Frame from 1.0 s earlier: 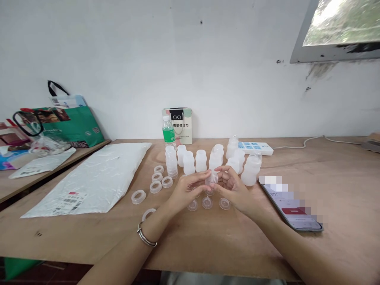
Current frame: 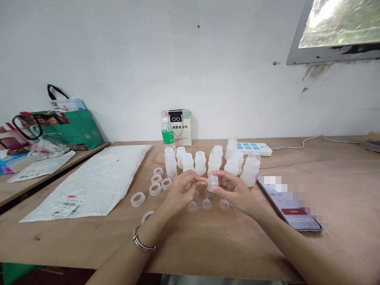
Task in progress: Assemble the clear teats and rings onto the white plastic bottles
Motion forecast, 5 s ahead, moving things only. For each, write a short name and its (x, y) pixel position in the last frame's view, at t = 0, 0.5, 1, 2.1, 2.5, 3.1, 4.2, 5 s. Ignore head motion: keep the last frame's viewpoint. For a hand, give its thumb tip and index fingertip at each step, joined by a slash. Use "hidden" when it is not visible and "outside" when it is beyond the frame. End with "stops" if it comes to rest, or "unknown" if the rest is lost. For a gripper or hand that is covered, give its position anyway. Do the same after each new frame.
white plastic bottle: (232, 167) (232, 167) (232, 167) (221, 189) (215, 188) (214, 188) (210, 184) (216, 184)
translucent screw ring: (213, 183) (213, 182) (210, 186) (210, 186) (211, 185) (197, 174) (191, 177) (195, 175)
clear silicone teat: (209, 183) (209, 182) (206, 187) (205, 185) (211, 183) (195, 171) (187, 175) (190, 174)
left hand: (200, 181)/(206, 184) (201, 182)/(204, 187) (212, 197)/(215, 176) (213, 196)/(211, 179) (219, 197)/(217, 177) (206, 179)/(200, 168) (193, 168)/(196, 176) (198, 172)/(199, 172)
right hand: (211, 188)/(209, 176) (212, 186)/(211, 175) (213, 188)/(215, 174) (210, 195)/(215, 178) (211, 190)/(219, 178) (204, 196)/(214, 177) (220, 189)/(207, 187) (215, 190)/(216, 181)

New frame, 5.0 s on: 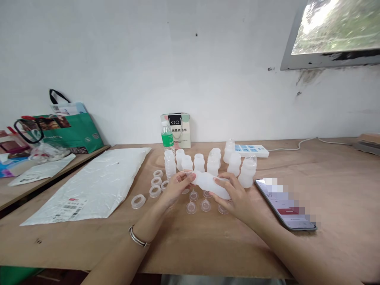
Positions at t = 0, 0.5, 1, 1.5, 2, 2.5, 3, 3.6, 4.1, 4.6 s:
white plastic bottle: (214, 185) (217, 187) (225, 181) (242, 180) (254, 197) (229, 197) (222, 201) (252, 195) (246, 194) (246, 194)
translucent screw ring: (194, 177) (197, 179) (208, 166) (246, 158) (257, 180) (211, 182) (206, 189) (257, 179) (254, 178) (254, 178)
clear silicone teat: (189, 176) (192, 178) (203, 160) (248, 150) (259, 174) (205, 178) (200, 185) (259, 173) (255, 172) (255, 172)
clear dome cap: (184, 189) (184, 189) (184, 189) (184, 189) (183, 187) (190, 175) (198, 185) (258, 175) (255, 174) (255, 174)
left hand: (197, 174)/(198, 174) (196, 186)/(200, 170) (189, 170)/(186, 160) (189, 173)/(191, 170) (186, 178)/(188, 175) (192, 174)/(194, 166) (205, 192)/(206, 181) (202, 183)/(206, 174) (199, 180)/(205, 174) (193, 175)/(197, 171)
right hand: (214, 192)/(214, 183) (217, 189)/(217, 183) (226, 180)/(225, 175) (237, 183)/(234, 169) (249, 199)/(255, 190) (227, 204)/(225, 186) (219, 207)/(217, 188) (246, 195)/(254, 188) (264, 165)/(274, 155) (223, 150)/(232, 146)

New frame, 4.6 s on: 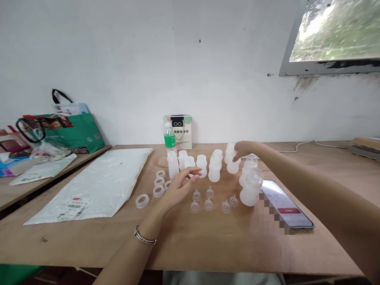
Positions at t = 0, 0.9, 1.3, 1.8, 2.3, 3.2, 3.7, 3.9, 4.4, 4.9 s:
white plastic bottle: (234, 162) (225, 219) (225, 217) stops
translucent screw ring: (169, 185) (172, 178) (173, 175) (193, 172) (216, 159) (219, 173) (223, 177) (223, 177) (223, 175) (227, 168)
clear silicone teat: (226, 207) hidden hidden (243, 203) (222, 161) (215, 174) (216, 178) (215, 178) (215, 176) (224, 164)
right hand: (225, 151)/(234, 148) (227, 227)/(224, 214) (241, 209)/(235, 205) (238, 205)/(238, 207) (221, 166)/(218, 158) (219, 183)/(219, 178) (215, 186)/(214, 171) (216, 185)/(215, 172) (217, 182)/(218, 171) (230, 166)/(229, 168)

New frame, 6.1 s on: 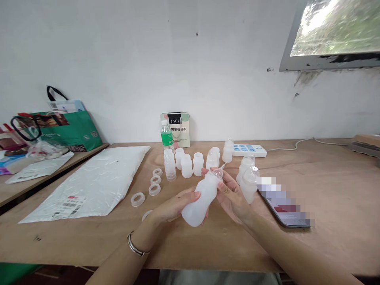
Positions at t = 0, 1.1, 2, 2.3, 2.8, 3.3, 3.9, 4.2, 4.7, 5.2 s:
white plastic bottle: (199, 203) (201, 216) (202, 203) (207, 210) (209, 201) (217, 200) (212, 209) (216, 211) (217, 215) (214, 212)
translucent screw ring: (214, 177) (214, 185) (211, 185) (214, 187) (218, 187) (228, 180) (213, 184) (208, 185) stops
clear silicone teat: (219, 172) (218, 180) (216, 179) (217, 182) (222, 182) (232, 173) (214, 176) (206, 177) stops
clear dome cap: (169, 154) (169, 154) (169, 154) (169, 154) (169, 154) (169, 154) (168, 151) (204, 173) (207, 180) (207, 178)
left hand: (201, 192)/(212, 200) (202, 203)/(218, 209) (209, 210)/(204, 199) (213, 213)/(208, 200) (212, 208)/(203, 195) (192, 182)/(198, 188) (173, 152)/(167, 146) (207, 175)/(208, 166) (209, 182)/(212, 172) (212, 195)/(209, 165)
right hand: (219, 182)/(212, 170) (216, 189)/(211, 185) (214, 187)/(209, 187) (211, 191)/(205, 187) (212, 191)/(207, 185) (220, 181)/(218, 178) (211, 185)/(211, 187) (215, 183)/(206, 188) (217, 182)/(211, 189) (217, 185)/(210, 181)

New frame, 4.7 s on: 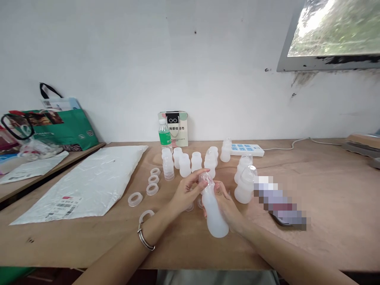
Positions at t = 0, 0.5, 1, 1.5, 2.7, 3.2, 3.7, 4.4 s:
white plastic bottle: (216, 214) (212, 211) (222, 165) (230, 176) stops
white plastic bottle: (185, 165) (185, 165) (185, 165) (185, 165) (170, 176) (170, 185) (174, 180) (174, 180)
translucent screw ring: (207, 185) (207, 183) (222, 150) (234, 163) stops
translucent screw ring: (147, 218) (147, 218) (147, 218) (147, 218) (147, 218) (147, 218) (173, 201) (205, 181)
clear silicone teat: (205, 177) (205, 175) (223, 145) hidden (233, 158) stops
clear silicone teat: (202, 203) (202, 203) (202, 203) (202, 203) (202, 203) (203, 202) (203, 199) (208, 183)
clear dome cap: (205, 179) (205, 177) (223, 145) hidden (233, 159) stops
left hand: (208, 181)/(210, 171) (210, 195)/(208, 164) (226, 160)/(224, 138) (235, 174)/(239, 154) (175, 167)/(173, 170) (171, 183)/(166, 170) unknown
right hand: (216, 181)/(209, 188) (215, 184)/(208, 180) (212, 232)/(213, 215) (204, 239)/(194, 235) (209, 195)/(205, 192) (204, 205)/(200, 203) (200, 204)/(199, 200) (209, 183)/(212, 180)

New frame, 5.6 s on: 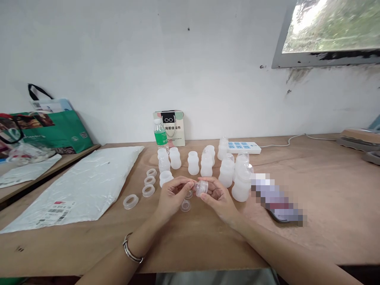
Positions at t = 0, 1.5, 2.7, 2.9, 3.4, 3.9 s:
white plastic bottle: (166, 179) hidden (193, 209) (191, 215) (193, 208) (192, 208)
clear silicone teat: (198, 187) (205, 177) (210, 176) stops
right hand: (200, 195)/(199, 181) (205, 185)/(208, 179) (206, 188)/(203, 182) (209, 190)/(200, 182) (209, 182)/(205, 176) (208, 183)/(208, 180)

